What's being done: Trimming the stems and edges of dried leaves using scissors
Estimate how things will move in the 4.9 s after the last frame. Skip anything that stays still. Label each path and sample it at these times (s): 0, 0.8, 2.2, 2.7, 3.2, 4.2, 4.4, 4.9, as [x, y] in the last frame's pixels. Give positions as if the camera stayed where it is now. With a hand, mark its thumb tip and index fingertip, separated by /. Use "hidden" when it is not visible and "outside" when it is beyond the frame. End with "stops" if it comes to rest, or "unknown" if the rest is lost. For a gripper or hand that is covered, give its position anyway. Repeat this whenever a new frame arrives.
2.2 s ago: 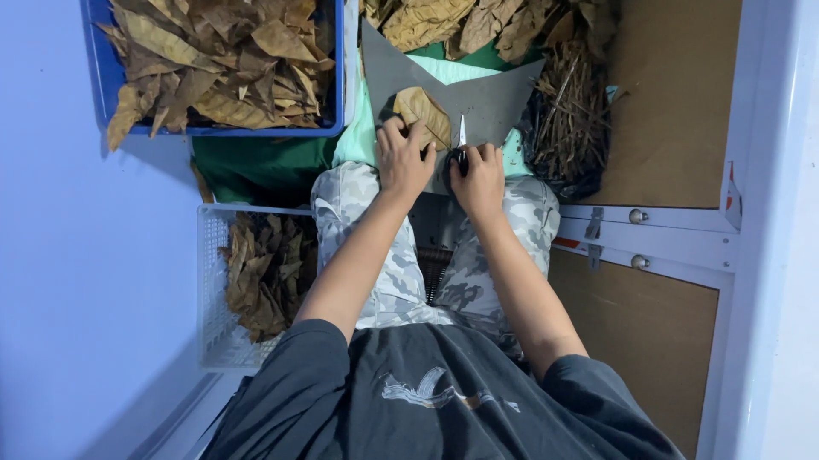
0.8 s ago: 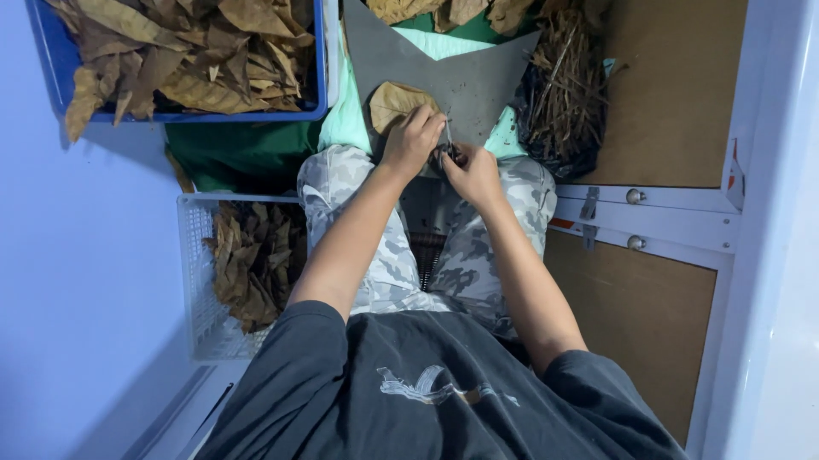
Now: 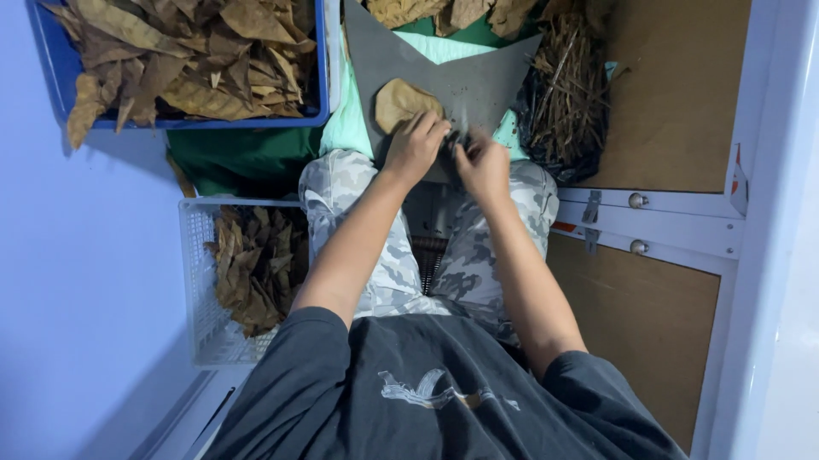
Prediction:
black-handled scissors: [461, 135] [484, 90] [484, 90] [489, 82] [479, 106] [451, 163] stops
yellow-brown dried leaf: [404, 103] [397, 100] [433, 101] [448, 98] [450, 100] [444, 94] [448, 96] [452, 96]
left hand: [450, 125]/[445, 130] [431, 120]/[432, 120] [429, 120]/[409, 101] [438, 132]/[442, 121] [435, 134]/[437, 119] [442, 132]/[436, 111] [445, 136]/[438, 113] [444, 138]/[441, 114]
right hand: [461, 146]/[473, 129] [457, 118]/[461, 119] [439, 123]/[439, 106] [487, 115]/[488, 91] [478, 127]/[489, 106] [446, 165]/[444, 172] stops

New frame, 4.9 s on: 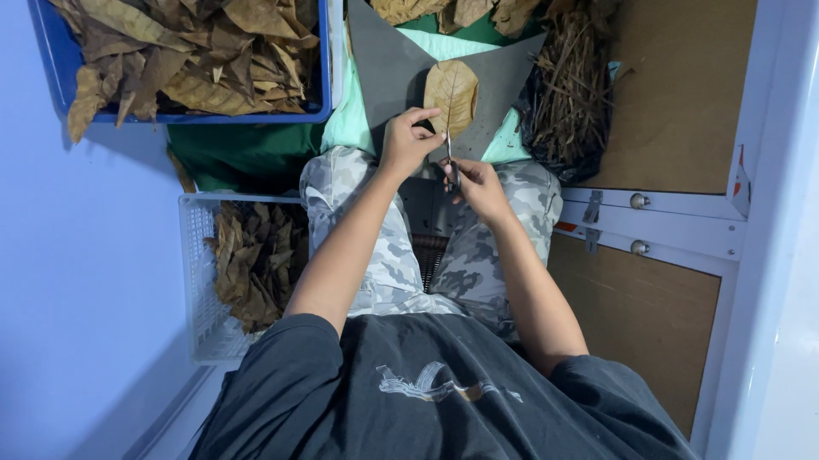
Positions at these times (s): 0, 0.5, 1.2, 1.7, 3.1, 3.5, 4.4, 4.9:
black-handled scissors: [450, 161] [450, 162] [446, 164] [445, 162] [454, 148] [452, 148] [447, 150] [455, 141]
right hand: [444, 165]/[440, 171] [441, 166]/[438, 174] [440, 168]/[438, 164] [441, 169]/[434, 168] [449, 154]/[443, 169] [445, 157]/[441, 160] [444, 153]/[440, 169] [450, 143]/[450, 164]

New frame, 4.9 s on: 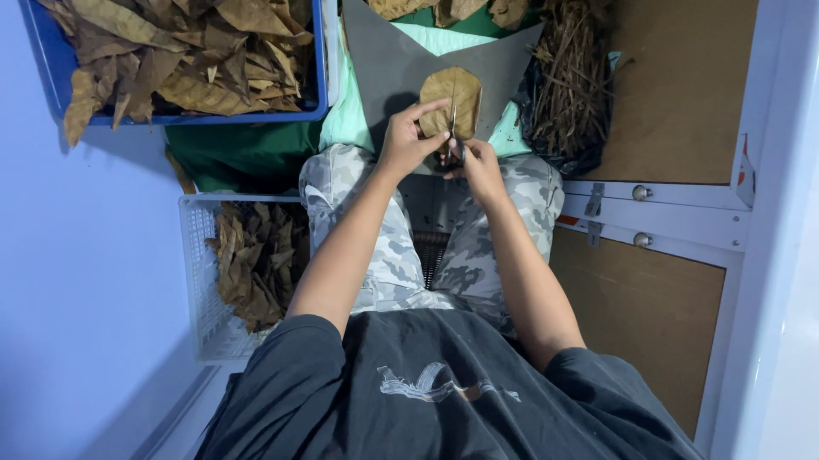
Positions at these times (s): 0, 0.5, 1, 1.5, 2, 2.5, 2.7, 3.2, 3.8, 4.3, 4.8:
black-handled scissors: [453, 135] [452, 136] [450, 138] [448, 142] [455, 159] [455, 135] [456, 131] [453, 134] [452, 135] [454, 139] [450, 145]
yellow-brown dried leaf: [450, 101] [449, 103] [446, 101] [446, 106] [439, 104] [449, 115] [448, 119] [443, 123] stops
left hand: [449, 135]/[450, 103] [449, 136]/[451, 101] [443, 135]/[447, 99] [441, 123]/[441, 99] [437, 116]/[433, 93] [452, 129]/[448, 99] [452, 134]/[448, 102] [448, 140]/[451, 97] [443, 141]/[450, 97] [444, 140]/[449, 98] [439, 127]/[442, 100]
right hand: [449, 137]/[449, 159] [445, 141]/[444, 161] [444, 144]/[441, 160] [441, 150]/[439, 159] [452, 169]/[451, 157] [456, 136]/[447, 144] [455, 133]/[448, 139] [450, 139]/[443, 137] [446, 146]/[440, 133] [445, 151]/[443, 133] [448, 151]/[435, 145]

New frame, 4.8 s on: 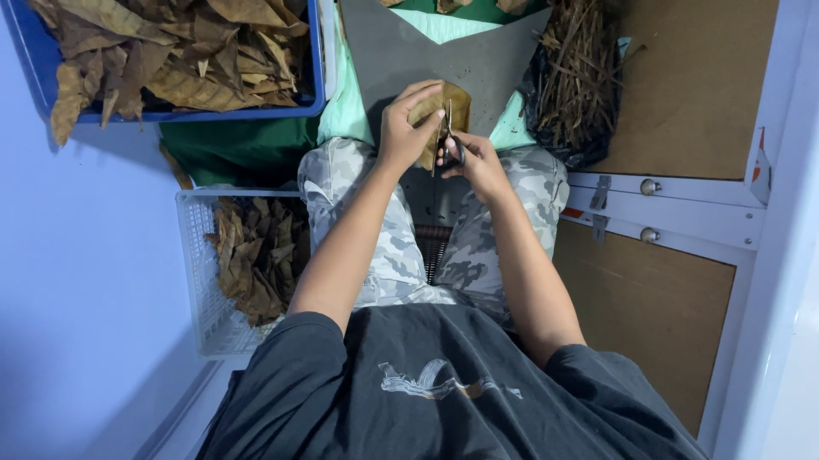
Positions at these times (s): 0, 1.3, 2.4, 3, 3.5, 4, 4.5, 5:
black-handled scissors: [450, 135] [454, 122] [462, 103] [451, 102] [447, 115] stops
yellow-brown dried leaf: [443, 112] [437, 121] [422, 112] [426, 91] [423, 87] [420, 83] [417, 79] [413, 101]
brown half-leaf piece: hidden hidden [500, 90] [466, 50] hidden hidden hidden hidden
left hand: [439, 117]/[442, 88] [444, 127]/[451, 93] [427, 115]/[425, 76] [426, 104]/[423, 72] [431, 94]/[422, 62] [440, 99]/[429, 70] [436, 95]/[401, 63] [417, 121]/[404, 94]
right hand: [448, 141]/[436, 136] [447, 132]/[440, 122] [466, 128]/[470, 104] [473, 97]/[468, 77] outside outside [403, 56]/[392, 42] [430, 108]/[413, 77]

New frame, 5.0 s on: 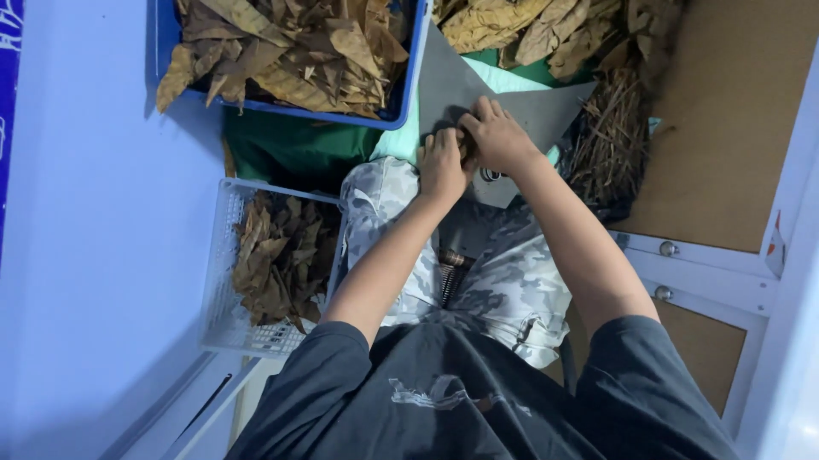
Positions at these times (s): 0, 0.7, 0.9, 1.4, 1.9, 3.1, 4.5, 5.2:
black-handled scissors: [490, 170] [495, 166] [497, 165] [500, 162] [510, 159] [500, 164] [483, 192] [486, 191]
yellow-brown dried leaf: [465, 144] [476, 142] [474, 131] [479, 142] [485, 145] [488, 143] [503, 137] [502, 135]
left hand: [465, 162]/[459, 137] [467, 154]/[472, 153] [481, 172]/[480, 162] [466, 162]/[466, 142] [477, 169]/[467, 155] [477, 163]/[470, 146] [479, 166]/[488, 149] [483, 169]/[489, 146]
right hand: [478, 153]/[468, 124] [481, 130]/[485, 136] [491, 151]/[489, 138] [497, 178]/[511, 160] [506, 177]/[521, 161] [503, 181]/[506, 166] [482, 196]/[476, 196] [481, 197]/[477, 191]

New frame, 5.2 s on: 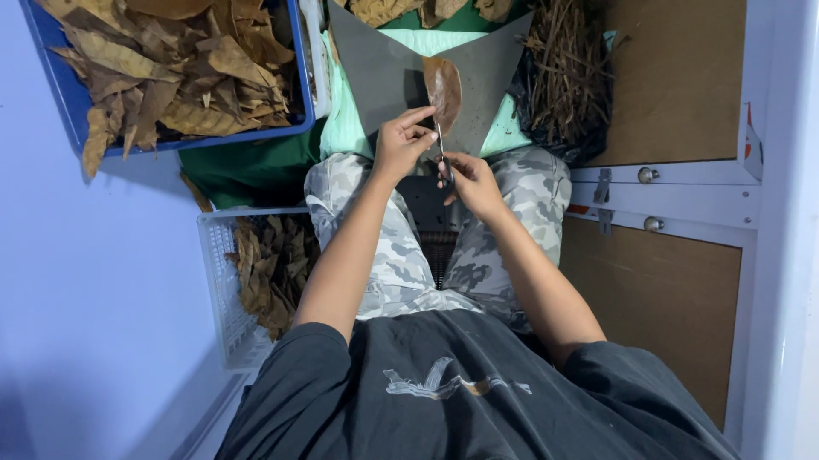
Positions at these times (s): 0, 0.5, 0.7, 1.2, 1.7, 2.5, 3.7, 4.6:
yellow-brown dried leaf: [443, 93] [446, 93] [447, 95] [438, 100] [440, 99] [460, 111] [455, 103] [437, 106]
left hand: [434, 135]/[433, 110] [434, 138]/[435, 111] [434, 139]/[436, 112] [431, 129]/[432, 113] [431, 133]/[433, 109] [438, 152]/[448, 119] [437, 148]/[444, 114] [430, 125]/[429, 113]

